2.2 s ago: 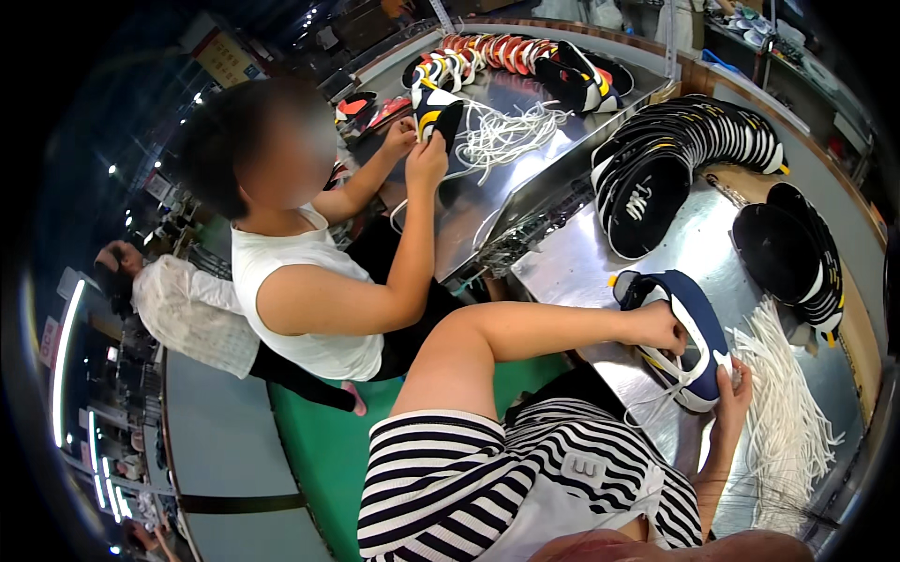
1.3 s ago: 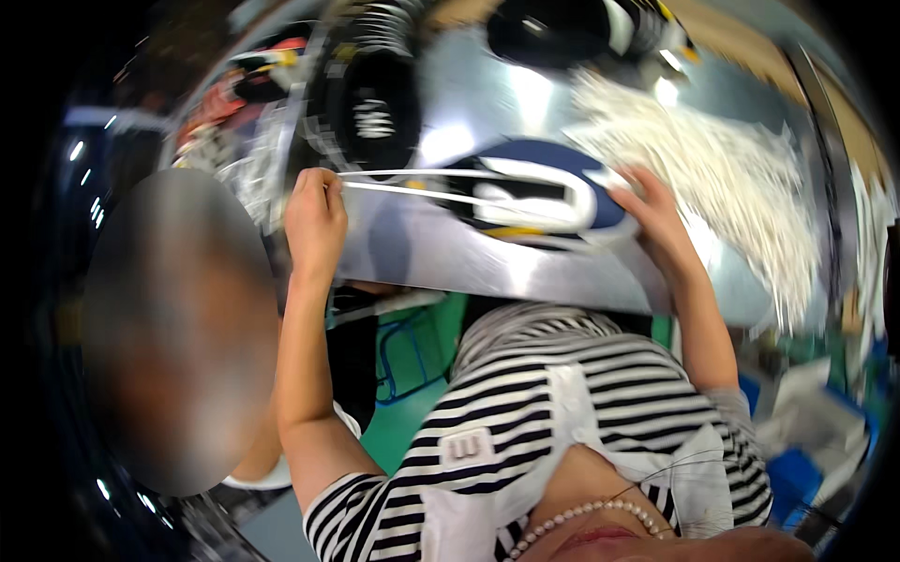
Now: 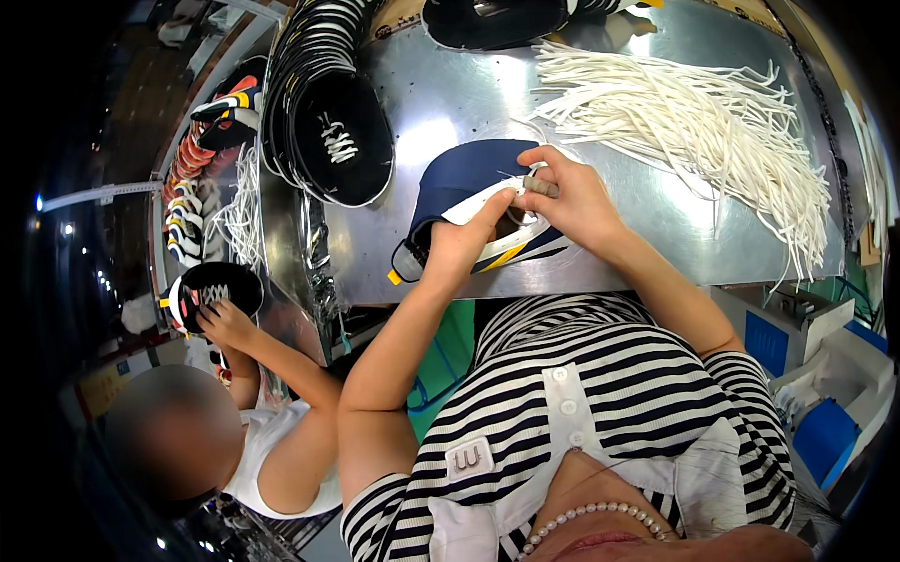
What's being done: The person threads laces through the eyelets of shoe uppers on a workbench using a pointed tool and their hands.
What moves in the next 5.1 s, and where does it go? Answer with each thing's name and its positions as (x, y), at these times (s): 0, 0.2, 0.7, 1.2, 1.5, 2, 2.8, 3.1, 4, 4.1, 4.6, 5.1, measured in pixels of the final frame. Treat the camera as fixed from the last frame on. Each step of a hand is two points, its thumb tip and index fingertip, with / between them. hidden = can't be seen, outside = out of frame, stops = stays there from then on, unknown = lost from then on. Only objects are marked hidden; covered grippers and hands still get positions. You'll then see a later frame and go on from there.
navy and white shoe upper: (481, 204) (482, 202) (471, 207) (455, 246) (461, 260) (485, 206) (471, 200) (445, 232) (473, 200) (471, 197) (446, 252) (410, 281)
white shoelace: (526, 190) (526, 191) (509, 196) (500, 241) (506, 252) (483, 216) (507, 200) (478, 239) (508, 198) (504, 195) (490, 251) (460, 289)
left hand: (508, 196)/(503, 205) (510, 201)/(506, 192) (497, 202)/(495, 201) (486, 234)/(486, 238) (495, 242)/(494, 229) (429, 274)/(418, 261) (490, 228)/(472, 220) (465, 269)/(456, 260) (490, 232)/(478, 225) (491, 233)/(480, 225) (483, 291)/(474, 282) (457, 321)/(448, 314)
right hand: (522, 197)/(524, 164) (524, 203)/(530, 171) (521, 187)/(528, 181) (501, 195)/(502, 183) (504, 206)/(507, 194) (521, 158)/(528, 151) (517, 232)/(522, 226) (490, 260)/(495, 256) (519, 234)/(526, 232) (518, 231)/(525, 229) (506, 267)/(499, 251) (466, 283)/(456, 269)

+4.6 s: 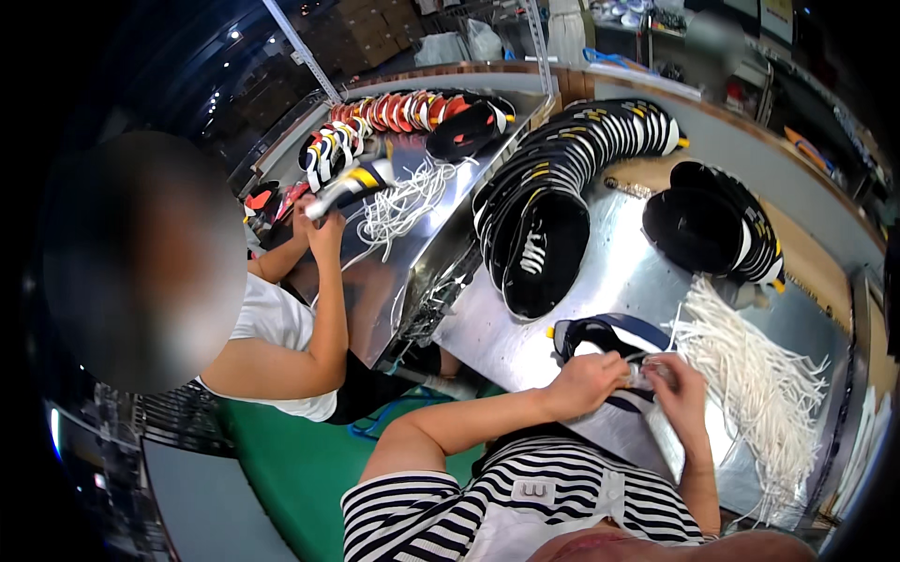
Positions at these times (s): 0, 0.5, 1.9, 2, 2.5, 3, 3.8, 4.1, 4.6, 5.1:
navy and white shoe upper: (619, 348) (582, 350) (633, 331) (632, 333) (623, 354) (645, 331) (737, 346) (737, 351) (682, 329) (680, 328)
white shoelace: (644, 365) (608, 376) (646, 351) (643, 354) (643, 364) (657, 344) (730, 358) (740, 363) (694, 342) (697, 341)
left hand: (622, 386)/(622, 377) (597, 394)/(596, 386) (636, 339)/(635, 323) (635, 341)/(636, 325) (615, 350)/(617, 329) (642, 357)/(644, 331) (717, 364)/(714, 351) (725, 354)/(729, 343) (681, 351)/(681, 344) (684, 361)/(669, 348)
right hand: (647, 379)/(648, 368) (617, 375)/(616, 363) (654, 348)/(660, 343) (649, 346)/(655, 341) (670, 366)/(672, 351) (685, 338)/(685, 328) (719, 381)/(714, 389) (715, 411)/(713, 409) (703, 342)/(705, 337) (704, 346)/(712, 336)

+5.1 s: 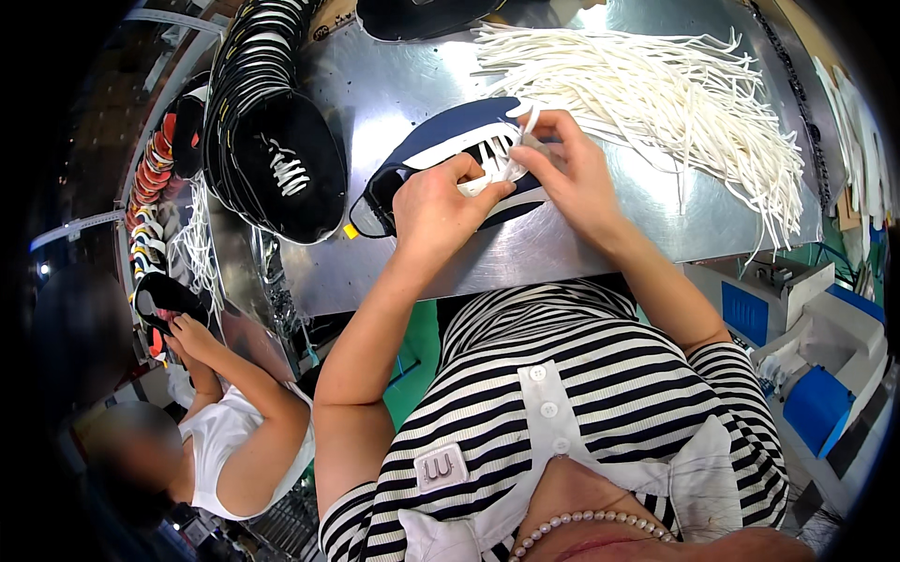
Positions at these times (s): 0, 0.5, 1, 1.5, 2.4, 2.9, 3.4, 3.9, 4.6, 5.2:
navy and white shoe upper: (461, 157) (466, 149) (440, 176) (427, 202) (447, 236) (433, 229) (441, 219) (420, 275) (430, 211) (456, 188)
white shoelace: (501, 155) (504, 151) (482, 197) (480, 227) (477, 230) (470, 231) (476, 226) (452, 266) (451, 217) (477, 185)
left hand: (508, 190)/(478, 187) (510, 187)/(482, 186) (480, 223)/(461, 224) (468, 240)/(454, 239) (458, 226)/(421, 191) (454, 220)/(427, 197) (459, 218)/(432, 193) (432, 275)/(408, 242) (445, 211)/(425, 178) (439, 176)/(426, 157)
right hand: (515, 154)/(521, 128) (536, 187)/(543, 185) (574, 179)/(569, 157) (478, 213)/(473, 200) (468, 206)/(463, 200) (458, 206)/(459, 194) (489, 210)/(489, 202) (462, 266)/(452, 251) (462, 207)/(442, 194) (487, 249)/(472, 238)

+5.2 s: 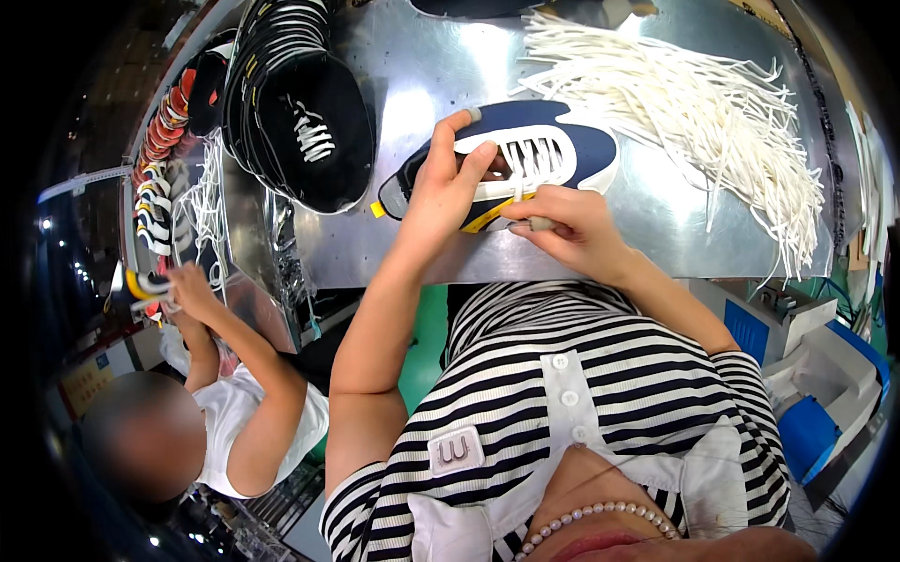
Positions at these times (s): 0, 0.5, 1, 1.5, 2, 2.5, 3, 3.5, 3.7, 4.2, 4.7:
navy and white shoe upper: (506, 162) (496, 164) (494, 164) (491, 155) (499, 150) (510, 186) (504, 204) (502, 199) (505, 201) (501, 200) (346, 227)
white shoelace: (526, 162) (521, 166) (516, 170) (510, 146) (513, 140) (550, 190) (522, 206) (517, 199) (522, 199) (298, 140) (298, 140)
left hand: (491, 146)/(475, 125) (491, 212)/(480, 191) (502, 206)/(480, 192) (502, 193)/(496, 176) (509, 194)/(503, 174) (506, 240)/(501, 215) (487, 213)/(471, 174) (485, 195)/(483, 172) (484, 198)/(484, 174) (446, 254)/(410, 230) (380, 235)/(327, 210)
right hand: (531, 228)/(518, 215) (513, 202)/(513, 203) (528, 215)/(535, 202) (524, 193)/(535, 192) (524, 186)/(534, 176) (550, 129)/(555, 114) (510, 192)/(509, 177) (523, 233)/(518, 218) (530, 234)/(524, 223) (552, 146)/(550, 146) (559, 186)/(550, 187)

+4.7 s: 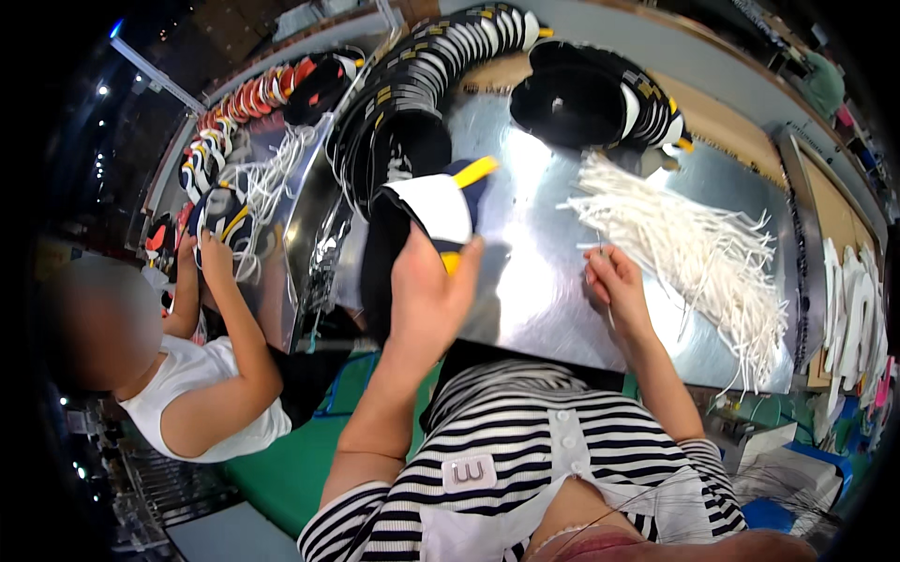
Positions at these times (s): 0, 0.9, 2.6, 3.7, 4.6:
navy and white shoe upper: (419, 239) (387, 171) stops
navy and white shoe upper: (570, 110) (570, 110) (531, 224) (528, 219) (543, 230)
white shoelace: (596, 260) (606, 191) (624, 222) (568, 271) (598, 278)
left hand: (483, 233)/(450, 204) (512, 135)/(494, 105) (561, 199)/(559, 227) (563, 227)/(563, 222) (572, 226)/(575, 202)
right hand: (591, 253)/(584, 255) (616, 193)/(616, 186) (588, 209)/(581, 211) (576, 247)/(577, 241) (592, 210)/(599, 203)

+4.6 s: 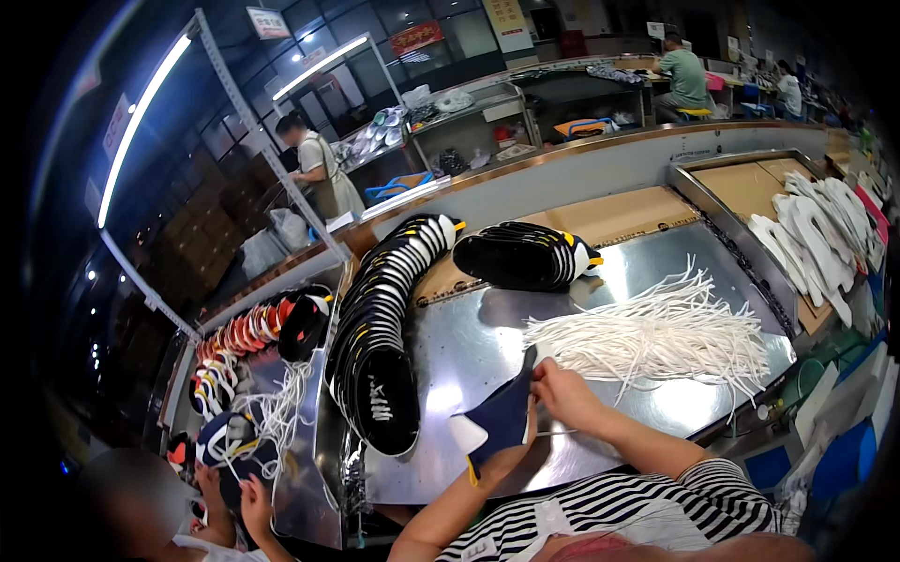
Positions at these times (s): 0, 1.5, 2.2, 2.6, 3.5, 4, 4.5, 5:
navy and white shoe upper: (499, 419) (487, 405) (477, 406) (463, 401) (504, 359) (816, 253) (526, 197) (474, 447)
white shoelace: (551, 430) (519, 429) (513, 420) (505, 410) (602, 410) (829, 350) (604, 234) (555, 386)
left hand: (520, 407)/(517, 390) (497, 405)/(495, 407) (490, 419)/(480, 408) (495, 428)/(490, 418) (504, 378)/(489, 347) (823, 299)/(831, 283) (550, 225)/(535, 183) (486, 459)/(484, 443)
right hand: (529, 390)/(534, 382) (512, 384)/(522, 369) (518, 364)/(523, 359) (512, 418)/(520, 417) (647, 435)/(657, 438) (853, 363)/(851, 353) (671, 266)/(657, 276) (629, 364)/(616, 358)

